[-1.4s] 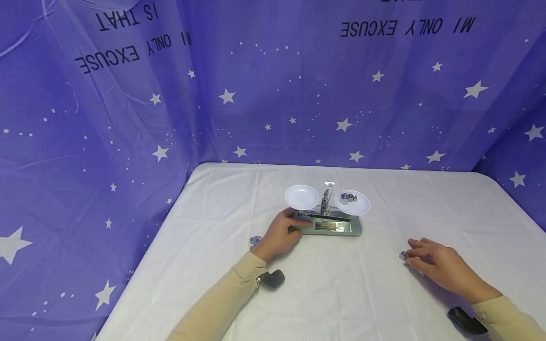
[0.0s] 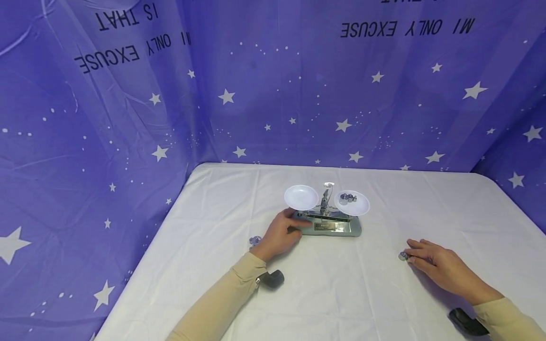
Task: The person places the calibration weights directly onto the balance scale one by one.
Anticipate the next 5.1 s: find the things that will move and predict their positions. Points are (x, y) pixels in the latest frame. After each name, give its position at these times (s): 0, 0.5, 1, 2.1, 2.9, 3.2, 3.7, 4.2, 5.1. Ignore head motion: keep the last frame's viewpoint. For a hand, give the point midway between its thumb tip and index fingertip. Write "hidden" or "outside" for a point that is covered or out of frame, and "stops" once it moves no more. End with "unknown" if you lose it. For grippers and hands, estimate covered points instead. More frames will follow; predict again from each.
small silver calibration weight: (409, 259) (410, 258) (410, 256) (410, 231) (388, 210) (381, 204) (372, 195) (366, 192) (357, 199)
right hand: (409, 259) (408, 260) (410, 257) (409, 231) (386, 213) (381, 207) (371, 198) (365, 195) (358, 201)

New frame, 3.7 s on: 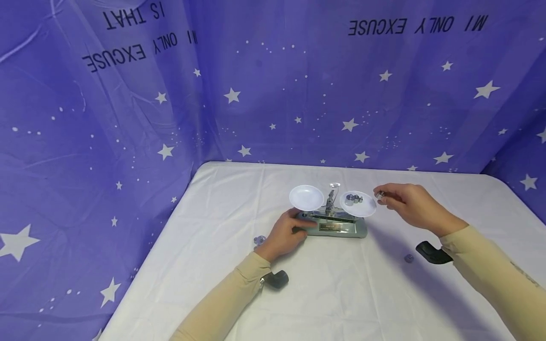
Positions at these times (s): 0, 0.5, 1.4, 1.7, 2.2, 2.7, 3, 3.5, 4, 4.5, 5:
small silver calibration weight: (379, 196) (372, 193) (363, 200) stops
right hand: (378, 199) (372, 196) (365, 202) (363, 202) (363, 200) (363, 199) (370, 199) (398, 214) (417, 237) (416, 252) (410, 259)

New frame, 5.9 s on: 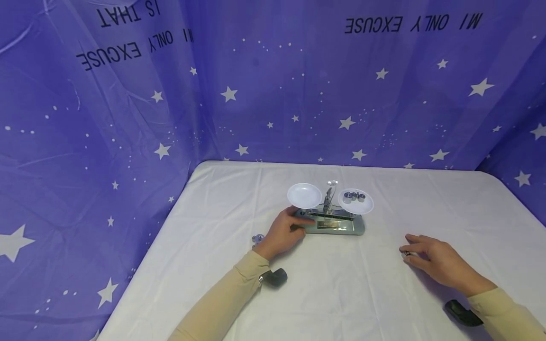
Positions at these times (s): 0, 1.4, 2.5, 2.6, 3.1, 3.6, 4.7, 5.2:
small silver calibration weight: (406, 254) (396, 250) (391, 220) (389, 218) (381, 206) (371, 197) (357, 198) (357, 201)
right hand: (403, 258) (394, 255) (389, 226) (388, 223) (380, 211) (371, 203) (358, 201) (357, 205)

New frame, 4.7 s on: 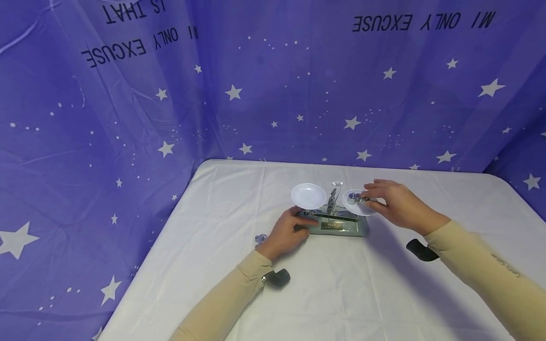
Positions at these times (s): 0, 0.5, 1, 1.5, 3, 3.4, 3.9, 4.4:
right hand: (364, 202) (362, 207) (362, 207) (361, 206) (387, 198) (391, 202) (396, 202) (395, 204)

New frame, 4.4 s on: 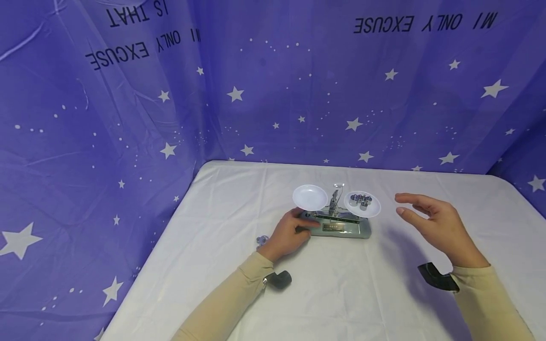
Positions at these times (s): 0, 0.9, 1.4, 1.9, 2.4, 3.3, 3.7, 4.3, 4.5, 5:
left hand: (312, 230) (312, 230) (312, 230) (312, 230) (313, 230) (312, 226) (306, 227) (270, 223) (263, 228) (265, 238)
right hand: (397, 205) (388, 213) (367, 228) (355, 233) stops

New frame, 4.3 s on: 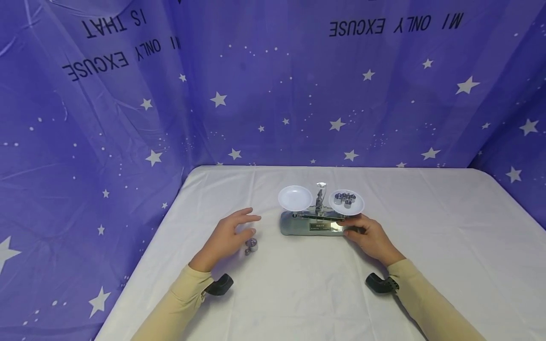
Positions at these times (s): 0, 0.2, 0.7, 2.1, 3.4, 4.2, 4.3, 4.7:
large silver calibration weight: (253, 243) (253, 243) (253, 243) (252, 243) (248, 236) (245, 227) (246, 225) (255, 210)
left hand: (255, 225) (249, 230) (252, 240) (252, 246) (249, 240) (246, 231) (247, 228) (255, 212)

